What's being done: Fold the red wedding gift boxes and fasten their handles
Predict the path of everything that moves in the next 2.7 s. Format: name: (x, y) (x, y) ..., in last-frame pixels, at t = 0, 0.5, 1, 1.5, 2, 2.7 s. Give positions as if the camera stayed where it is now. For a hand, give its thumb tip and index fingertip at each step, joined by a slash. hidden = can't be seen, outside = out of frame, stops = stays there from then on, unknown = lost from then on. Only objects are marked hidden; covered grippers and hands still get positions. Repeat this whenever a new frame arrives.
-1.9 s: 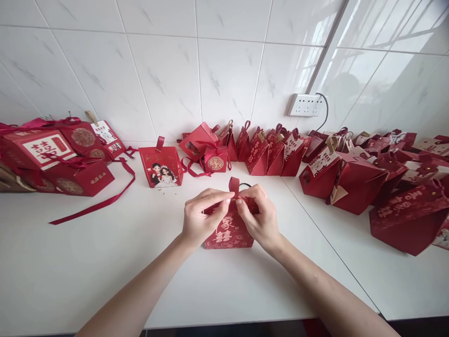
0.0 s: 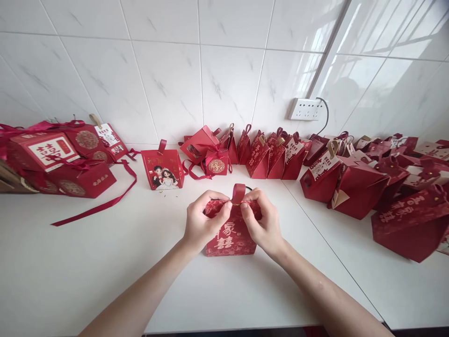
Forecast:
red gift box with gold characters: (230, 231) (230, 228) (229, 231) (232, 228) (231, 202) (248, 201)
left hand: (229, 201)/(226, 203) (228, 201)/(226, 202) (228, 201)/(227, 202) (227, 200)/(225, 200) (201, 181)/(201, 175) (235, 216)/(223, 182)
right hand: (243, 202)/(244, 208) (243, 202)/(244, 208) (244, 201)/(244, 207) (248, 207)/(247, 198) (251, 184)/(248, 187) (251, 188)/(252, 180)

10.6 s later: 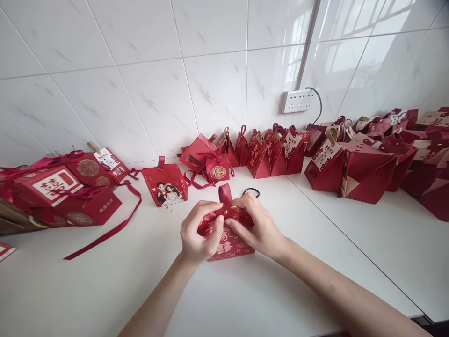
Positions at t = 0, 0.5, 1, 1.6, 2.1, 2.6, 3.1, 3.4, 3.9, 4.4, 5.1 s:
red gift box with gold characters: (229, 235) (232, 231) (231, 234) (231, 238) (231, 240) (232, 240) (232, 236) (234, 238) (236, 246) (235, 247) (234, 233)
left hand: (220, 215)/(223, 207) (219, 212)/(222, 205) (219, 213)/(222, 204) (228, 213)/(224, 214) (225, 215)/(230, 213) (225, 217)/(232, 209) (227, 229)/(229, 203) (220, 213)/(227, 211) (227, 217)/(238, 207) (225, 217)/(238, 207) (216, 207)/(211, 186)

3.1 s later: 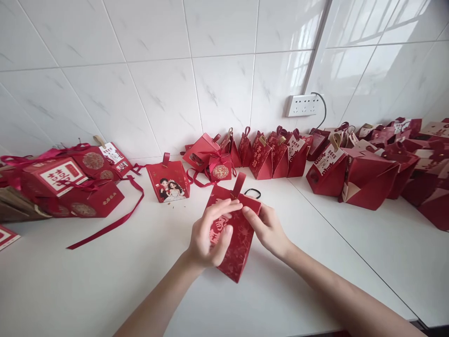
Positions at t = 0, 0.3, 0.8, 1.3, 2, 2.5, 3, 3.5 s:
red gift box with gold characters: (234, 234) (236, 235) (237, 243) (237, 244) (235, 231) (242, 192) (245, 193) (237, 197)
left hand: (230, 227)/(233, 201) (223, 211)/(230, 209) (230, 215)/(241, 206) (229, 215)/(242, 206) (219, 205)/(215, 184) (240, 216)/(229, 192) (234, 218)/(221, 187) (219, 194)/(216, 193)
right hand: (243, 207)/(232, 208) (246, 207)/(242, 203) (240, 212)/(249, 215) (240, 210)/(245, 215) (245, 207)/(241, 198) (262, 184)/(254, 188) (260, 188)/(257, 191) (257, 193)/(266, 204)

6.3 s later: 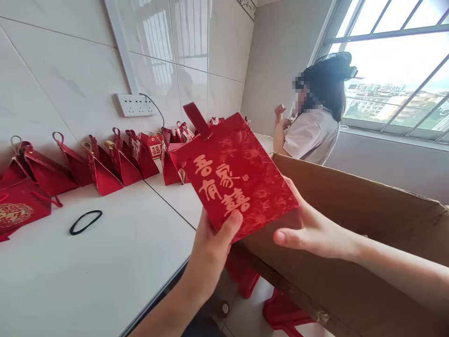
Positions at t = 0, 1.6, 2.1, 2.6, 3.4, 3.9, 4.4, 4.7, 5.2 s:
red gift box with gold characters: (235, 178) (287, 203) (276, 201) (264, 198) hidden hidden hidden hidden hidden
red gift box with white cartoon flap and window: (204, 155) (204, 155) (204, 155) (204, 155) (218, 167) (220, 193) (225, 208) (226, 199) (227, 195)
left hand: (240, 208)/(231, 191) (160, 235)/(161, 236) (163, 236)/(164, 238) (162, 238)/(167, 242) (89, 280)/(101, 278) (85, 279)/(96, 279) (89, 280)/(99, 282) (92, 281)/(103, 282) (92, 285)/(104, 282)
right hand: (278, 225)/(265, 172) (285, 206)/(287, 203) unknown

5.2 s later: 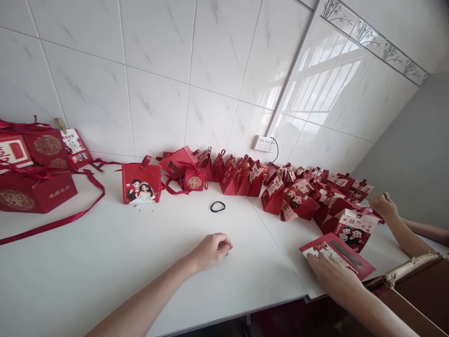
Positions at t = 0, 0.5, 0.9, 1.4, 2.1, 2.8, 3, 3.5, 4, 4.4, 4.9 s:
red gift box with white cartoon flap and window: (338, 257) (231, 239) (223, 229) (217, 223) (209, 227) (207, 224) (207, 222) (207, 224) (206, 225) (210, 220) (207, 235)
left hand: (229, 248)/(231, 251) (210, 219)/(209, 201) (215, 220)/(211, 208) (213, 220)/(207, 210) (200, 209)/(200, 208) (201, 210)/(208, 198) (202, 209)/(207, 195) (201, 209)/(207, 194) (201, 210)/(206, 194) (208, 232)/(212, 206) (202, 214)/(205, 212)
right hand: (324, 267)/(308, 263) (246, 209)/(243, 212) (240, 187)/(237, 190) (221, 215)/(232, 196) (218, 208)/(225, 206) (218, 207)/(218, 200) (217, 206)/(215, 198) (216, 208)/(215, 199) (216, 208)/(214, 198) (215, 219)/(208, 198) (219, 213)/(219, 220)

